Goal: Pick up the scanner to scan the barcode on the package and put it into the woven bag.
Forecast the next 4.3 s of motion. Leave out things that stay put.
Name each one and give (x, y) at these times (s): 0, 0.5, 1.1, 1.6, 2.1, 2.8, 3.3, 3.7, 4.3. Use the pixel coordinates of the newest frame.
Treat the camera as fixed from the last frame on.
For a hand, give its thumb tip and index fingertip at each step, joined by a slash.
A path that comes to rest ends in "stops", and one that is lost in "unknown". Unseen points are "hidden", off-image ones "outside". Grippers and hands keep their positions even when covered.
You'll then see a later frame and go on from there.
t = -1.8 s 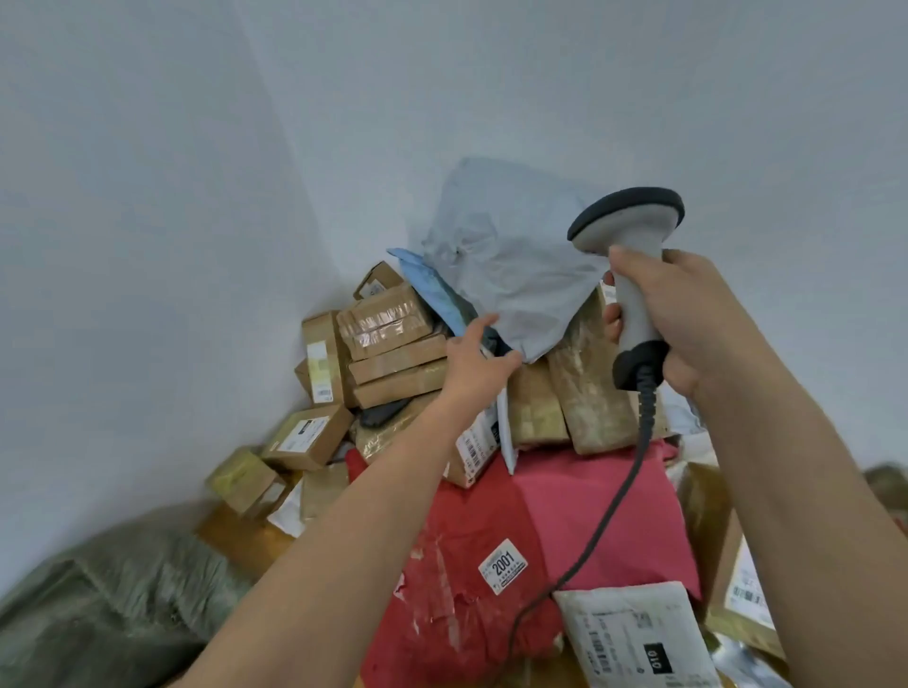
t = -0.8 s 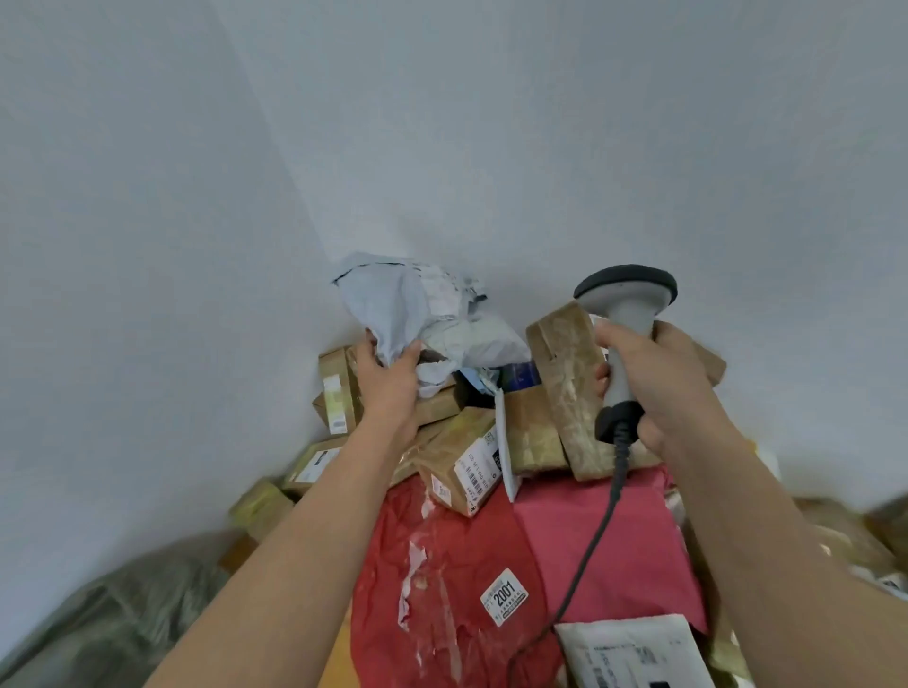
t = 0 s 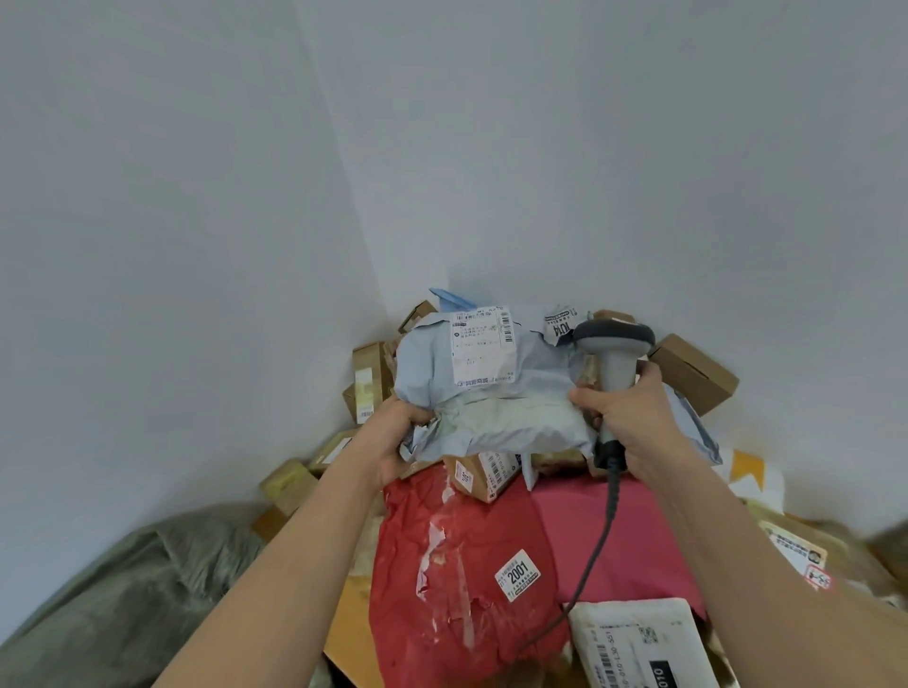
grey and black barcode scanner: (613, 379) (602, 354) (558, 374) (560, 363) (538, 359) (414, 396) (270, 477) (242, 511) (287, 487)
light grey plastic mailer: (494, 386) (482, 407) (470, 422) (472, 426) (455, 437) (349, 475) outside outside outside
left hand: (432, 430)/(449, 405) (433, 381)/(407, 380) (421, 388)/(407, 391) (426, 388)/(406, 395) (415, 404)/(402, 407) (302, 453)/(302, 465) outside unknown
right hand: (568, 391)/(611, 366) (568, 392)/(594, 336) (544, 347)/(535, 368) (537, 328)/(533, 359) (514, 324)/(514, 365) (387, 358)/(390, 396) (238, 452)/(252, 483) (215, 493)/(229, 519) (263, 468)/(274, 494)

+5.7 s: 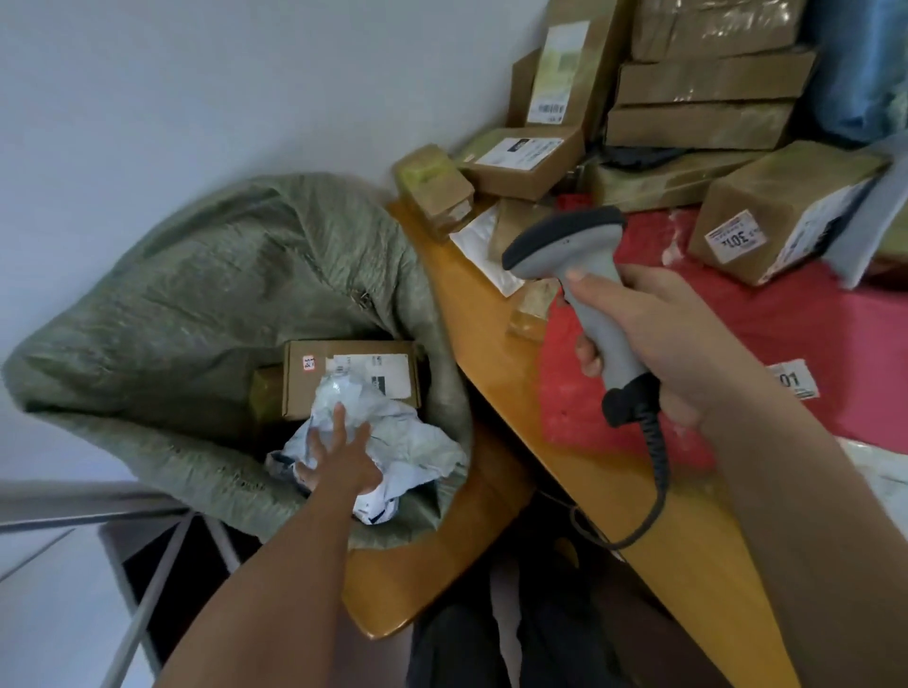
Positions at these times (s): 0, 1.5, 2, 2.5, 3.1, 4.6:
grey and black barcode scanner: (593, 301) outside outside outside outside hidden
light grey plastic mailer: (375, 443) hidden hidden (410, 458) stops
left hand: (376, 468)/(366, 416) outside outside outside outside outside/(892, 176)
right hand: (562, 268)/(561, 302) outside outside outside outside unknown

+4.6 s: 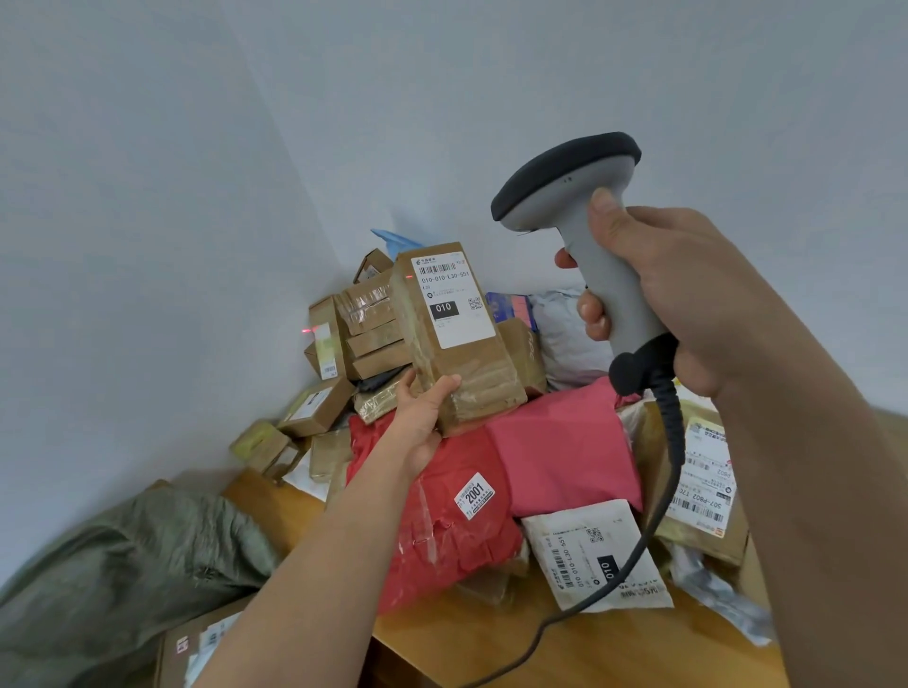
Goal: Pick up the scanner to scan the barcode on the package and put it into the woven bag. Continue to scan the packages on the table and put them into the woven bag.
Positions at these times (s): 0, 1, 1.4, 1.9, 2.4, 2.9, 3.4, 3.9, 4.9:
grey and black barcode scanner: (596, 248) (395, 280) (349, 291) (289, 317) (256, 438) (182, 565) (205, 628) (275, 613) (176, 533)
long taped cardboard box with white label: (454, 335) (281, 395) (245, 415) (198, 446) (4, 524) outside outside outside outside
green woven bag: (135, 596) (135, 596) (135, 596) (135, 596) (135, 596) (135, 596) outside outside outside
left hand: (462, 380)/(423, 370) (346, 433)/(315, 431) (317, 452)/(289, 453) (279, 472)/(254, 480) (181, 516)/(219, 508) (78, 662)/(126, 653) outside outside outside
right hand: (585, 188)/(561, 247) (358, 219)/(367, 281) (308, 234)/(323, 295) (245, 267)/(267, 315) (186, 443)/(243, 433) (117, 589)/(171, 560) (145, 674)/(208, 617) (262, 643)/(268, 614) (166, 567)/(162, 532)

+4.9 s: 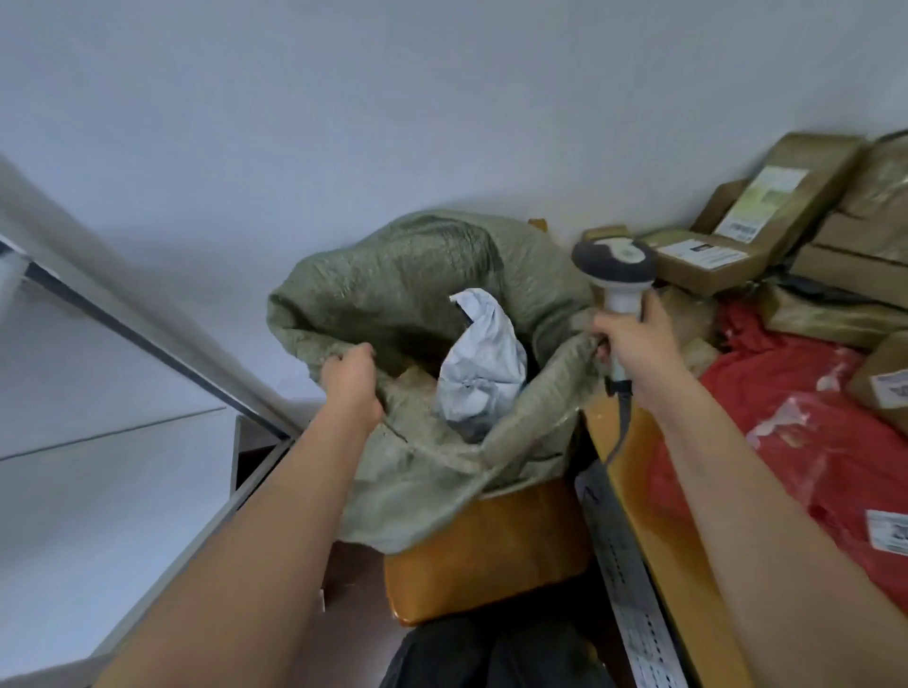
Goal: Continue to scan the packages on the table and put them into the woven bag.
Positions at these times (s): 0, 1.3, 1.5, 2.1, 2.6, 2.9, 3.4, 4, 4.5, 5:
grey and black barcode scanner: (620, 301) outside outside outside outside outside outside outside outside outside
small flat cardboard box with white label: (882, 380) (882, 380) (882, 380) (882, 380) outside outside outside outside outside outside
green woven bag: (440, 369) (512, 315) stops
left hand: (373, 356)/(362, 352) (565, 342)/(559, 338) (761, 430)/(742, 411) outside outside outside outside outside outside outside/(898, 330)
right hand: (593, 324)/(603, 287) (873, 396)/(884, 386) outside outside outside outside outside outside outside outside

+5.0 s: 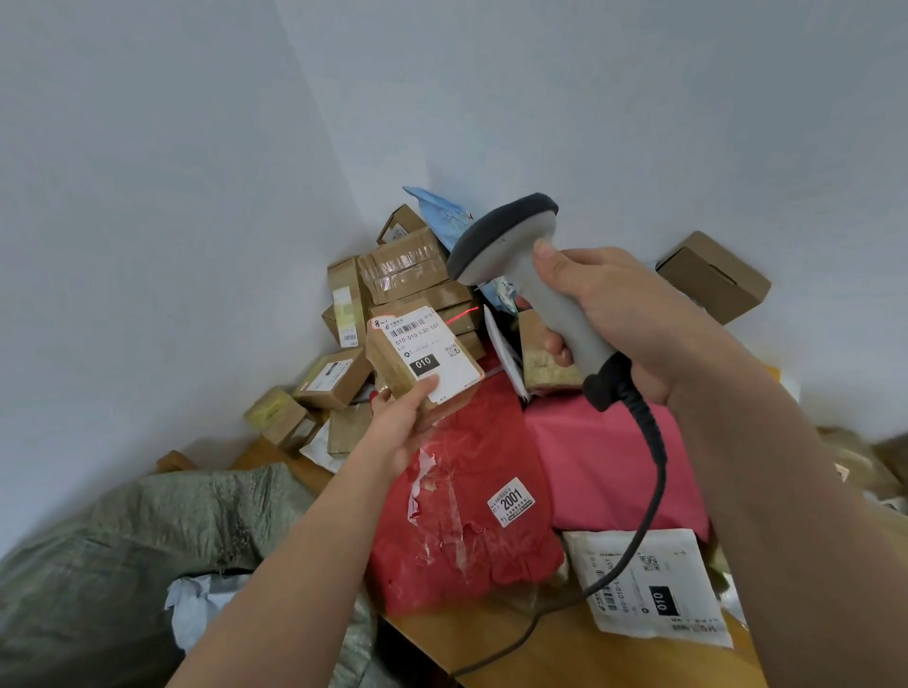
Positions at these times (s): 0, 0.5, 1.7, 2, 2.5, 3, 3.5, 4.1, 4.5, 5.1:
grey and black barcode scanner: (542, 288) (573, 275) (418, 331) (567, 293) (668, 306) (675, 302) (613, 299) (612, 315) (606, 327) (588, 294)
small flat cardboard box with white label: (423, 363) (417, 370) (162, 653) stops
cube-shaped cardboard box with white lettering: (546, 355) (546, 355) (546, 355) (546, 355) (552, 342) (550, 320) (524, 312) (493, 318) (501, 321) (473, 358)
left hand: (438, 381)/(407, 386) (434, 383)/(408, 393) (282, 477)/(284, 482) (435, 392)/(430, 397) (587, 350)/(510, 325) (526, 325)/(539, 333) (485, 344)/(493, 332) (445, 321)/(496, 322) (444, 311)/(498, 325) (467, 378)/(470, 368)
right hand: (526, 236)/(514, 291) (558, 212)/(542, 269) (382, 311)/(392, 339) (540, 271)/(545, 288) (642, 279)/(641, 301) (649, 282)/(651, 294) (564, 294)/(586, 298) (564, 310)/(589, 306) (559, 321)/(583, 317) (579, 239)/(559, 292)

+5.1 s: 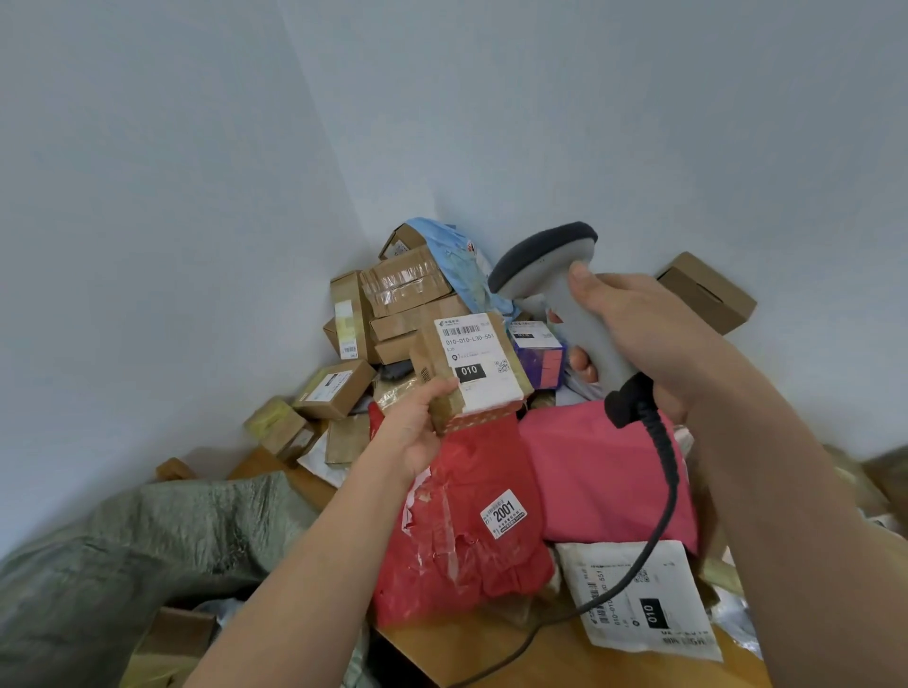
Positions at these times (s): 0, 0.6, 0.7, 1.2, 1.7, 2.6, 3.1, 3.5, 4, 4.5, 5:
grey and black barcode scanner: (575, 309) (577, 297) (572, 298) (494, 303) (355, 397) (513, 367) (548, 339) (589, 306) (571, 331) (505, 366) (538, 358)
cube-shaped cardboard box with white lettering: (468, 369) (426, 371) (421, 373) (385, 383) (153, 562) (236, 597) stops
red plastic mailer: (463, 518) (463, 518) (463, 518) (463, 518) (463, 518) (463, 518) (415, 443) (396, 354) (441, 467) (431, 484) (423, 456)
left hand: (462, 389)/(465, 380) (432, 389)/(427, 379) (426, 392)/(419, 384) (388, 402)/(388, 400) (125, 550)/(164, 596) (469, 595)/(467, 485) (388, 444)/(410, 440) (340, 348)/(326, 374) (370, 522)/(364, 512) (461, 530)/(432, 452) (421, 463)/(424, 444)
right hand: (565, 258)/(548, 307) (564, 236)/(559, 300) (561, 239)/(554, 303) (477, 245)/(469, 311) (321, 357)/(339, 399) (493, 329)/(493, 366) (531, 297)/(525, 338) (588, 259)/(561, 295) (563, 284)/(545, 322) (489, 325)/(486, 364) (523, 316)/(517, 355)

